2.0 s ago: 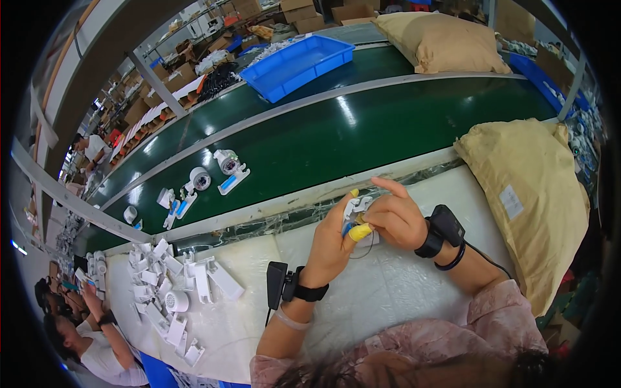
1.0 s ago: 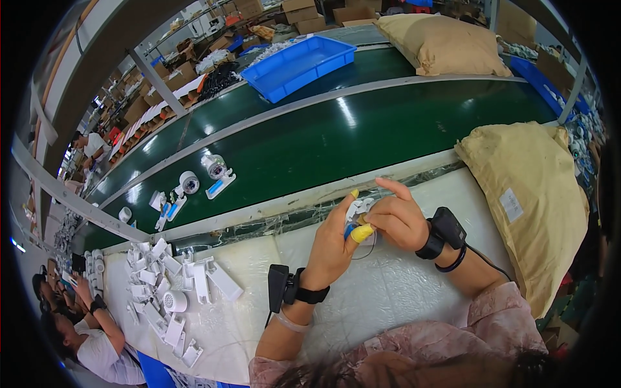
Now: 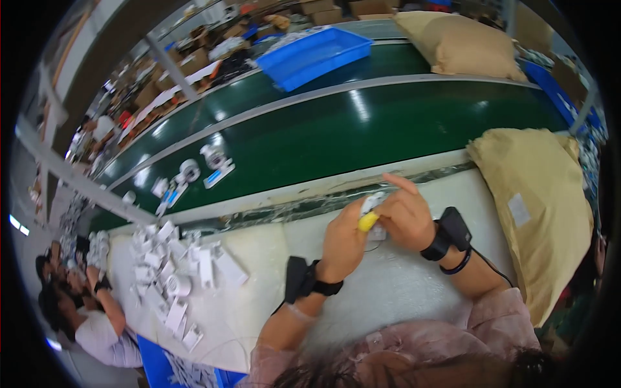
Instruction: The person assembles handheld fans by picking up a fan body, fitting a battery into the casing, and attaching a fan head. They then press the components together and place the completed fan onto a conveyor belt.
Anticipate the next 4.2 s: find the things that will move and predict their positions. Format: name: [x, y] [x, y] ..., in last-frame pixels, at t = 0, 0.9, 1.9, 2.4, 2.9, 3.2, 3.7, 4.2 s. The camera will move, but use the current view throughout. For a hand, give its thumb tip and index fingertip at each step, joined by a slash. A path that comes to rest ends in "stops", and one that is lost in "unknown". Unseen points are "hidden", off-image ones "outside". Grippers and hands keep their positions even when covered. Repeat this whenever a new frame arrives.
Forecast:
white handheld fan with blue battery: [373, 208] [293, 143] stops
white handheld fan with blue battery: [161, 193] [161, 193] [244, 201] [411, 241] stops
white handheld fan with blue battery: [183, 180] [183, 180] [251, 179] [369, 219] [367, 213] [363, 214] [365, 216] [365, 209]
white handheld fan with blue battery: [217, 165] [217, 165] [217, 165] [217, 165] [239, 155] [232, 161] [295, 206] [365, 276]
left hand: [368, 219]/[367, 198] [178, 186]/[163, 182] [257, 176]/[261, 176] [268, 196]/[265, 186] [256, 155]/[243, 158] [240, 160]/[236, 160] [267, 167]/[297, 175] [359, 284]/[371, 244]
right hand: [380, 216]/[379, 213] [356, 254]/[347, 223] [345, 249]/[340, 223] [376, 190]/[371, 180] [376, 193]/[370, 186] [372, 195]/[366, 188] [368, 199]/[364, 181] [381, 238]/[375, 233]

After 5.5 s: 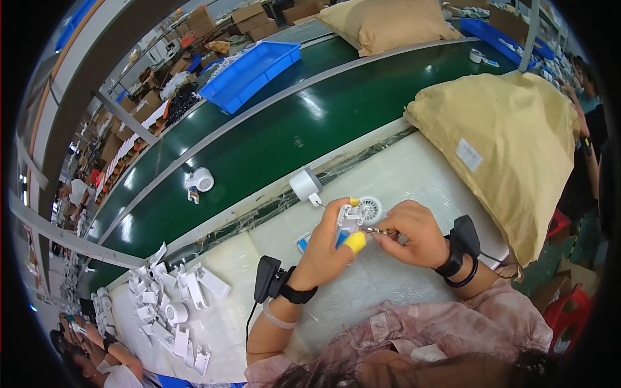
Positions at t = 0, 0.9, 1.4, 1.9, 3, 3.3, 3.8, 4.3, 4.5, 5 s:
white handheld fan with blue battery: [309, 197] [309, 197] [309, 197] [309, 197] [309, 197] [309, 197] [308, 195] [297, 200] [287, 200] [363, 281]
white handheld fan with blue battery: [349, 223] [370, 220] [373, 222] [375, 223] [256, 195] [218, 177] [182, 197] stops
left hand: [355, 234]/[352, 206] [360, 241]/[365, 213] [362, 243]/[366, 214] [367, 240]/[366, 216] [227, 190]/[237, 182] [256, 200]/[232, 180] [313, 218]/[318, 205] [261, 198]/[256, 184] [254, 200]/[248, 186] [361, 259]/[375, 247]
right hand: [378, 241]/[379, 233] [382, 234]/[381, 230] [383, 235]/[381, 231] [380, 236]/[382, 231] [378, 234]/[373, 220] [378, 234]/[371, 222] [373, 240]/[368, 231] [369, 241]/[365, 232] [370, 241]/[364, 232] [378, 251]/[360, 234]

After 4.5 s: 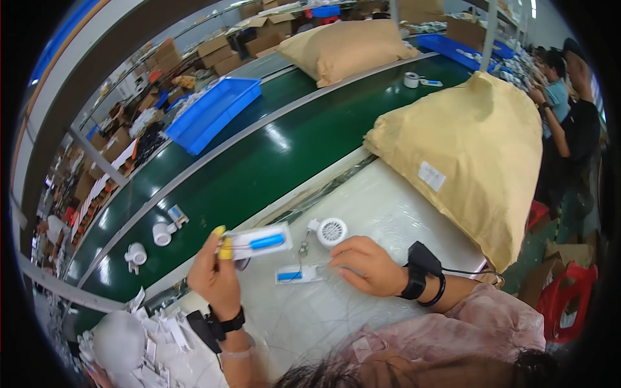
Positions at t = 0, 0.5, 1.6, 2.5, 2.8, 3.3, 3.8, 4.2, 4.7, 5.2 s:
white handheld fan with blue battery: [253, 243] [337, 313] [326, 278] [318, 273] [315, 263] [319, 258] [333, 262] stops
left hand: [223, 244]/[216, 231] [334, 292]/[345, 279] [317, 285]/[311, 269] [321, 276]/[314, 254] [313, 273]/[304, 246] [314, 267]/[320, 246] [325, 279]/[333, 249] [331, 280]/[337, 253] [333, 281]/[336, 257] [339, 277]/[333, 255]
right hand: [342, 273]/[334, 265] [350, 281]/[330, 267] [361, 274]/[355, 268] [342, 306]/[336, 297] [345, 284]/[339, 276] [348, 262]/[349, 257] [349, 267]/[348, 266] stops

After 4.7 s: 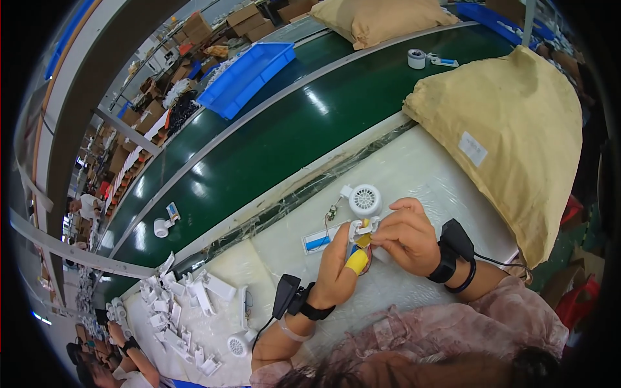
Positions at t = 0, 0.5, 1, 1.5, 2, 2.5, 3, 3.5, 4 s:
left hand: [360, 254]/[366, 228] [368, 249]/[364, 225] [369, 245]/[367, 223] [367, 248]/[367, 224] [372, 243]/[371, 222] [380, 238]/[375, 223] [385, 244]/[368, 206] [383, 254]/[366, 212] unknown
right hand: [379, 240]/[378, 239] [379, 240]/[379, 239] [379, 240]/[379, 240] [378, 241]/[378, 239] [382, 241]/[382, 242] [395, 235]/[389, 236] [396, 235]/[391, 239] [388, 240]/[384, 244] [387, 241]/[383, 244]

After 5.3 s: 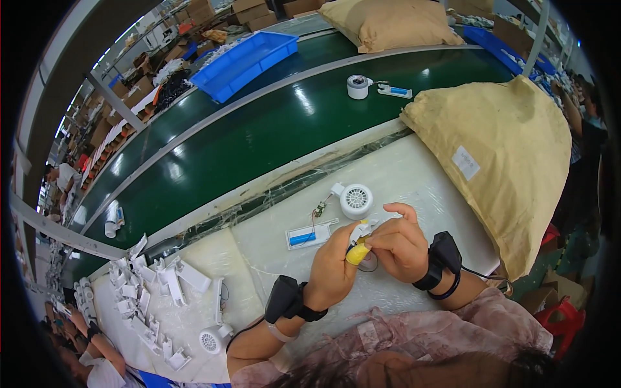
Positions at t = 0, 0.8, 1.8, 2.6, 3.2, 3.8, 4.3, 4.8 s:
white handheld fan with blue battery: [363, 240] [344, 240] [221, 160] stops
white handheld fan with blue battery: [215, 322] [215, 322] hidden [261, 268] [309, 241] [313, 243] [311, 247] [341, 238]
left hand: [361, 250]/[357, 224] [368, 224]/[360, 203] [238, 240]/[233, 234] [245, 252]/[261, 243] [295, 235]/[307, 225] [296, 239]/[310, 226] [284, 242]/[307, 230] [303, 249]/[309, 224]
right hand: [373, 243]/[372, 245] [392, 227]/[390, 215] [372, 236]/[365, 230] [359, 260]/[351, 234] [352, 274]/[338, 236] [352, 275]/[336, 244] [347, 274]/[336, 248] [365, 234]/[358, 226]

